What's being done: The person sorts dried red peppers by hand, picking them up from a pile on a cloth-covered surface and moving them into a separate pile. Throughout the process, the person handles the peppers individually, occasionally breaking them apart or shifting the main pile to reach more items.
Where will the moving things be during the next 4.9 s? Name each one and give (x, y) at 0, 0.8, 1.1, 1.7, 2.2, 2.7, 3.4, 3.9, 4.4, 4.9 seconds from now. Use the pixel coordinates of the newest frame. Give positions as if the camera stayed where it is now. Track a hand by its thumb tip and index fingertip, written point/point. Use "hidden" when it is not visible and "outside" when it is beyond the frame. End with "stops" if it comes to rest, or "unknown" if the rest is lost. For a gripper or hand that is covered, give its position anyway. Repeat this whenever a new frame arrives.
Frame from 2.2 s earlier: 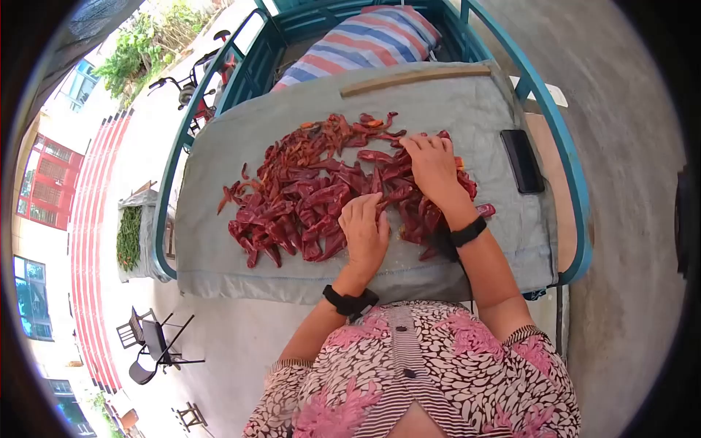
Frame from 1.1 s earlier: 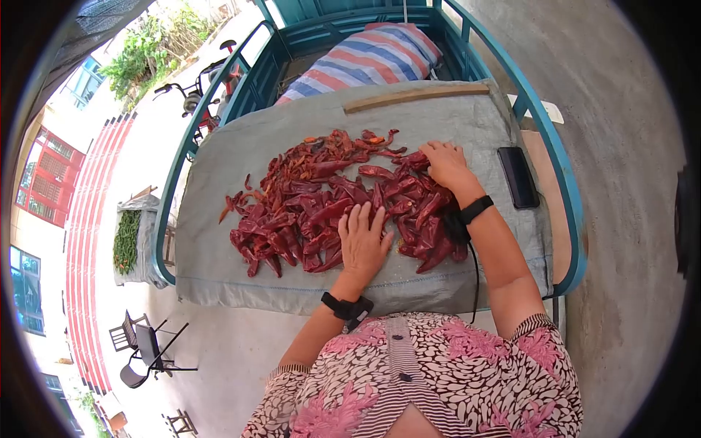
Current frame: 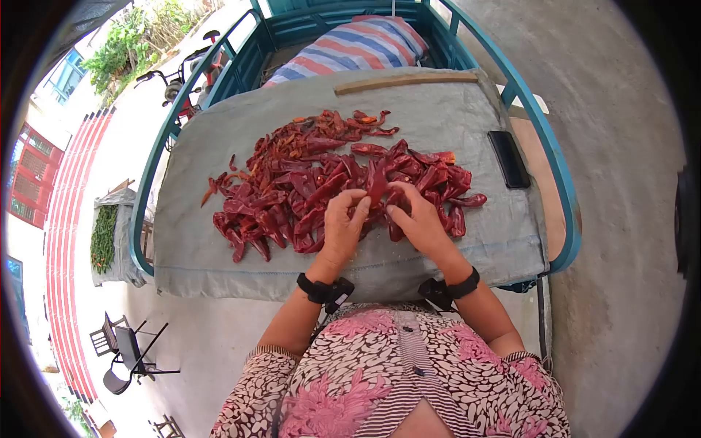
long dark red pepper: (377, 184) (354, 138) (344, 141) (344, 141) (344, 141) (344, 141) (344, 141) (344, 141) (344, 141) hidden
pointed dried red pepper: hidden hidden hidden (391, 156) (356, 156) (331, 159) hidden hidden hidden hidden
long bright red pepper: hidden hidden hidden hidden hidden hidden hidden hidden (406, 160) (355, 139)
left hand: (367, 202)/(363, 196) (352, 174)/(339, 142) (375, 195)/(376, 175) (384, 185)/(371, 159) (357, 178)/(349, 156) (335, 170)/(331, 156) (365, 198)/(371, 182) (377, 207)/(386, 193) (374, 189)/(376, 170) (355, 178)/(346, 157)
right hand: (389, 207)/(392, 189) (428, 169)/(427, 156) (408, 162)/(395, 138) (385, 165)/(391, 157) (396, 174)/(397, 163) (396, 169)/(400, 160) (421, 166)/(421, 154) (418, 169)/(419, 156) (395, 154)/(396, 152) (410, 158)/(421, 144)

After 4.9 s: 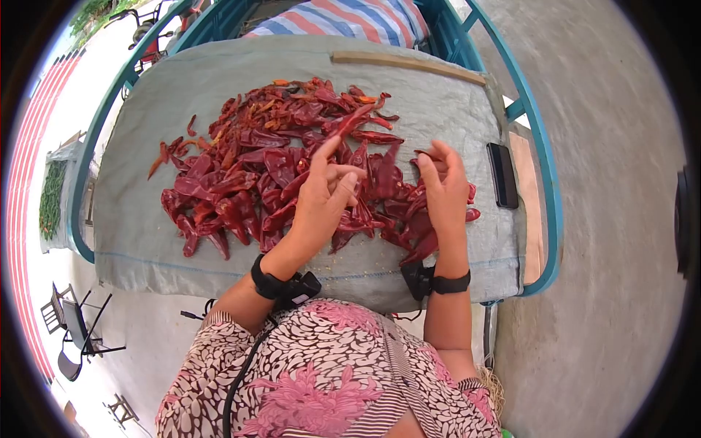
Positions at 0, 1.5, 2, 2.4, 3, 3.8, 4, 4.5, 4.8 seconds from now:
short glossy red pepper: hidden hidden hidden hidden hidden (432, 157) (441, 149) (439, 143) (439, 143)
left hand: (352, 176)/(343, 146) (376, 206)/(376, 190) (369, 194)/(361, 181) (361, 184)/(352, 175) stops
right hand: (416, 162)/(429, 147) (428, 169)/(438, 147) (439, 169)/(440, 159) (412, 204)/(413, 190) (406, 179)/(413, 156) (423, 179)/(424, 154) (423, 160)/(439, 132) (407, 177)/(407, 161) (432, 170)/(432, 155)

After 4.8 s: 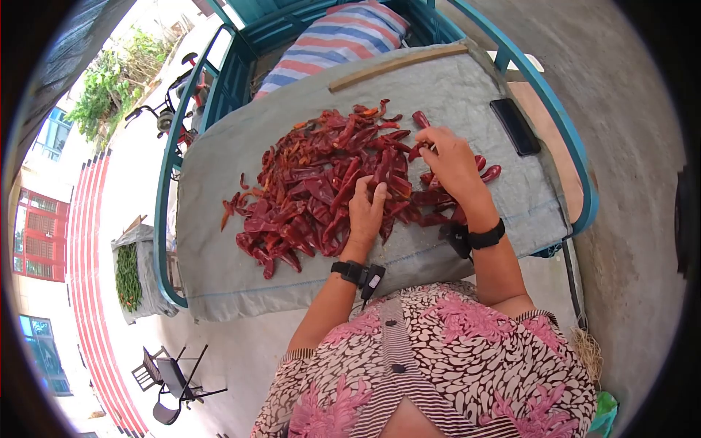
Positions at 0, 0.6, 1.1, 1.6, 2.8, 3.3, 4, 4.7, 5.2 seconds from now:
wide wrinkled red pepper: hidden hidden hidden hidden (428, 163) (395, 169) (376, 168) stops
flat tapered red pepper: hidden hidden hidden hidden hidden hidden hidden (448, 138) (435, 153)
left hand: (381, 184)/(375, 179) (388, 187)/(377, 170) (384, 188)/(368, 164) (383, 188)/(374, 169) (383, 186)/(375, 171) (389, 189)/(382, 181) (379, 185)/(374, 183) (380, 184)/(380, 183) (379, 184)/(378, 190)
right hand: (424, 149)/(418, 138) (419, 159)/(419, 152) (450, 160)/(452, 155) (461, 159)/(467, 145) (439, 151)/(440, 141) (413, 166)/(413, 154) (438, 164)/(435, 151) (463, 157)/(460, 144) (491, 176)/(488, 165)

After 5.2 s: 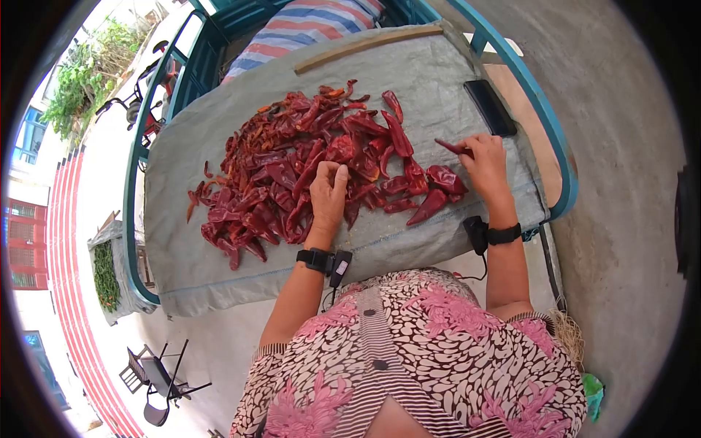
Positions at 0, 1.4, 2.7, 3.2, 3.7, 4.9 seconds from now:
plump dark red pepper: (445, 178) (452, 171) (387, 148) stops
left hand: (342, 167)/(342, 172) (340, 164)/(340, 168) (367, 184)/(357, 175) (396, 213)/(396, 200) (352, 183)/(349, 174) (334, 208)/(324, 193)
right hand: (463, 157)/(460, 146) (446, 165)/(457, 148) (420, 179)/(430, 158) (421, 185)/(414, 176) (417, 187)/(409, 177) (395, 186)/(397, 172)

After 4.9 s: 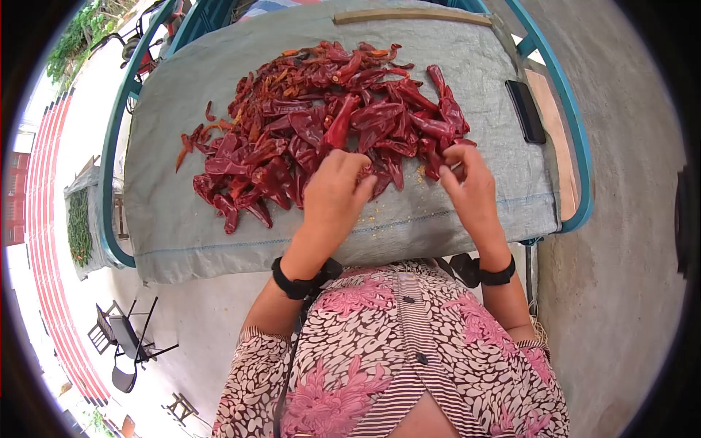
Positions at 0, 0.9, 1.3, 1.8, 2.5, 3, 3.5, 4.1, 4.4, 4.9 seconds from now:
dark dried red pepper: hidden (392, 196) (424, 179) (413, 176) (409, 174) (372, 185) hidden hidden hidden hidden
left hand: (369, 181)/(363, 161) (392, 191)/(378, 181) (389, 188)/(383, 169) (336, 183)/(328, 161) (340, 183)/(330, 173) (344, 198)/(340, 189) (313, 173)/(314, 160) (304, 132)/(314, 106) (311, 137)/(313, 123) (306, 194)/(311, 179)
right hand: (442, 170)/(447, 156) (389, 216)/(396, 182) (437, 178)/(443, 154) (412, 184)/(411, 161) (419, 161)/(420, 141) (384, 190)/(376, 173) (358, 188)/(352, 162) (371, 168)/(375, 154) (348, 170)/(349, 140) (373, 178)/(373, 160)

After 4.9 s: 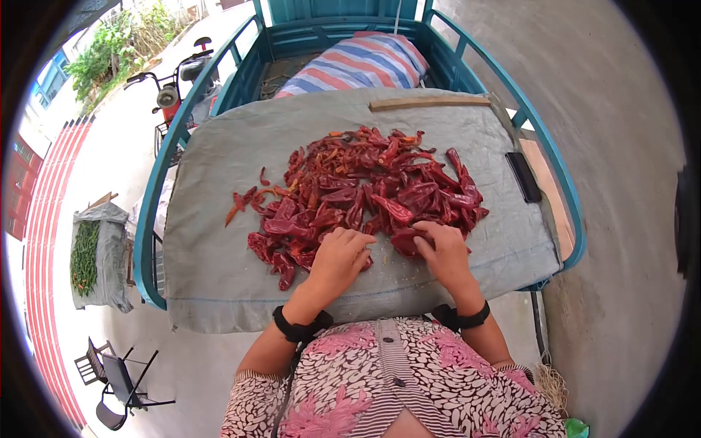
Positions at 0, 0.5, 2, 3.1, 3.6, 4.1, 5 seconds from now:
short glossy red pepper: (453, 161) (453, 161) (453, 161) (477, 188) (490, 188) stops
broad flat red pepper: hidden hidden hidden hidden (460, 234) (474, 222) (467, 216)
left hand: (366, 252)/(371, 240) (380, 272)/(387, 251) (383, 270)/(384, 229) (384, 267)/(381, 233) (452, 245)/(449, 241) (444, 254)/(449, 237) (447, 256)/(452, 245)
right hand: (417, 240)/(417, 225) (451, 180)/(454, 160) (465, 187)/(483, 160) (486, 193)/(488, 188) (471, 198)/(463, 196) (484, 220)/(483, 209) (482, 207)/(479, 194)

